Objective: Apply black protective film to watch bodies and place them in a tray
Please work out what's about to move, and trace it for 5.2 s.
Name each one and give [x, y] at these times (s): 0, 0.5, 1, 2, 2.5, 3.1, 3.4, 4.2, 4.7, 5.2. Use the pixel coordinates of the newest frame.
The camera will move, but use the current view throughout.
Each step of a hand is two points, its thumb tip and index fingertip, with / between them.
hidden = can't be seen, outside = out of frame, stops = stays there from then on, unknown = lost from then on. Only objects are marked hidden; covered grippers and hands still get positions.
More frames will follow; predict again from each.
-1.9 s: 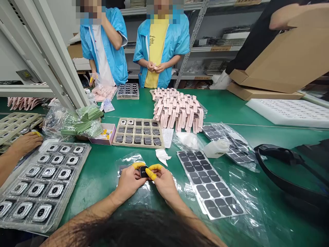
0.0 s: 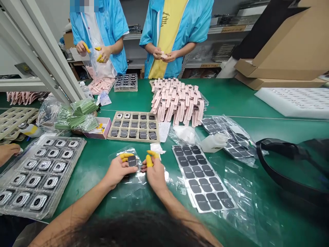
square smartwatch body: [132, 161] [133, 117] stops
square smartwatch body: [127, 116] [127, 116] [127, 115] [126, 159] [127, 163] [131, 160] [131, 159] [131, 161] [132, 161] [120, 150]
small white wiping cloth: [157, 149] [157, 149] [157, 149] [155, 149] [126, 164] [152, 152] [153, 158] [137, 161] [139, 160] [160, 150]
left hand: [138, 170]/[133, 157] [136, 118]/[133, 112] [129, 114]/[130, 115] [132, 163]/[128, 154] [136, 172]/[132, 158] [137, 168]/[131, 156] [136, 169]/[131, 156] [134, 170]/[132, 158] [136, 171]/[132, 159] [127, 155]/[119, 148]
right hand: [141, 159]/[141, 156] [130, 173]/[130, 171] [130, 172]/[127, 168] [157, 158]/[156, 155] [135, 160]/[136, 162] [153, 155]/[150, 152] [147, 156]/[145, 156] [133, 161]/[132, 161] [133, 159]/[134, 161] [128, 179]/[128, 164]

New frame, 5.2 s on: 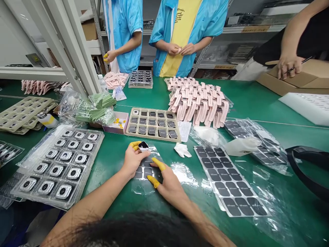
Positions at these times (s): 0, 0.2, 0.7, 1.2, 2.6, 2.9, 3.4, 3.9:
square smartwatch body: [143, 145] [140, 144] [141, 146] [145, 147] [144, 146] [144, 149] [158, 162] [159, 163]
clear sheet with black films: [146, 172] [146, 172] [146, 168] [149, 170] [147, 170] [149, 168] [184, 156] [184, 156]
black protective film piece: hidden hidden hidden hidden [146, 166] [148, 179] [167, 164] [160, 163]
left hand: [153, 152]/[141, 144] [149, 149]/[137, 141] [151, 152]/[139, 142] [154, 154]/[143, 143] [152, 152]/[144, 144] [153, 155]/[145, 148] [162, 173]/[159, 158] [162, 174]/[160, 159]
right hand: [150, 176]/[150, 161] [151, 173]/[151, 156] [156, 163]/[151, 161] [155, 163]/[149, 166] [153, 163]/[148, 163] [159, 179]/[153, 185] [165, 160]/[170, 163] [160, 160]/[162, 160]

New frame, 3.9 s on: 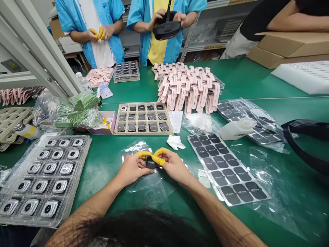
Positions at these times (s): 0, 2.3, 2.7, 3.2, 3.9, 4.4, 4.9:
square smartwatch body: [151, 162] [148, 161] [138, 117] [132, 110] stops
square smartwatch body: [123, 108] [123, 108] [123, 108] [122, 108] [137, 115] [150, 160] [145, 154]
left hand: [155, 173]/[152, 156] [154, 172]/[148, 156] [142, 123]/[137, 115] [123, 112]/[123, 109] [137, 114]/[137, 118] [158, 160]/[154, 157] [152, 152]/[147, 148]
right hand: [151, 158]/[154, 158] [151, 159]/[150, 156] [149, 159]/[145, 158] [149, 160]/[144, 160] [155, 154]/[149, 148] [161, 163]/[154, 164] [180, 143]/[172, 142]

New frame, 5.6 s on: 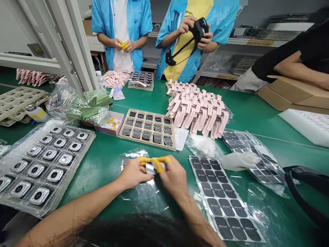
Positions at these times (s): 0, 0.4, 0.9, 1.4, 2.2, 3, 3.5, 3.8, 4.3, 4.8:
square smartwatch body: [150, 168] [143, 158] [115, 135] [124, 142] [148, 168] [149, 168] stops
small white wiping cloth: [158, 165] [180, 162] [185, 161] stops
clear sheet with black films: [143, 187] [143, 187] [143, 187] [129, 177] [140, 183] stops
black protective film piece: hidden hidden [132, 175] [134, 175] [154, 170] stops
left hand: [153, 182]/[153, 165] [153, 164]/[146, 153] [126, 138]/[120, 134] [136, 147]/[130, 137] [152, 178]/[155, 162] [151, 178]/[155, 166] stops
right hand: [157, 163]/[157, 166] [175, 161]/[175, 160] [136, 181]/[138, 167] [143, 177]/[135, 173] [157, 166]/[159, 165] [151, 168]/[156, 168] stops

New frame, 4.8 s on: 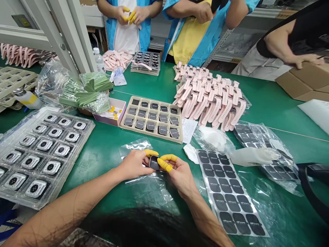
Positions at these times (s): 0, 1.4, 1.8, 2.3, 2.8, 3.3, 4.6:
square smartwatch body: [154, 163] [139, 97] [168, 88] stops
beige tray of watch bodies: [152, 119] [152, 119] [152, 119] [153, 122] [154, 124] [160, 118] [152, 99]
left hand: [153, 172]/[157, 159] [139, 105]/[137, 96] [152, 137]/[147, 131] [145, 135]/[145, 137] [144, 136]/[144, 136] [138, 113]/[139, 117] [7, 193]/outside
right hand: [156, 162]/[160, 160] [146, 167]/[141, 164] [145, 167]/[140, 165] [146, 168]/[141, 167] [146, 166]/[142, 165] [144, 167]/[142, 165] [148, 169]/[141, 166]

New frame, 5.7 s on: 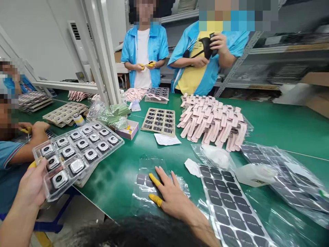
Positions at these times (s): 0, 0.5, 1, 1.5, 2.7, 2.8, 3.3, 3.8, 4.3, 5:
square smartwatch body: [113, 140] [113, 140] [113, 140] [181, 168] [155, 168] [155, 168] [156, 170] [155, 169] stops
small white wiping cloth: [193, 167] [193, 167] [193, 167] [193, 167] [194, 163] [194, 164] [157, 169] [169, 167] [158, 167] [173, 176]
clear plastic tray of watch bodies: hidden [154, 150] [163, 150] [159, 149] stops
clear sheet with black films: [148, 187] [142, 194] [141, 188] [150, 186] stops
right hand: [151, 195]/[149, 175] [142, 206]/[140, 181] [141, 197]/[139, 179] [154, 195]/[151, 178] [197, 164]/[193, 161] [197, 162]/[194, 162] [161, 165]/[159, 168] [164, 165]/[162, 167] [166, 168]/[163, 169] [163, 183]/[167, 174]

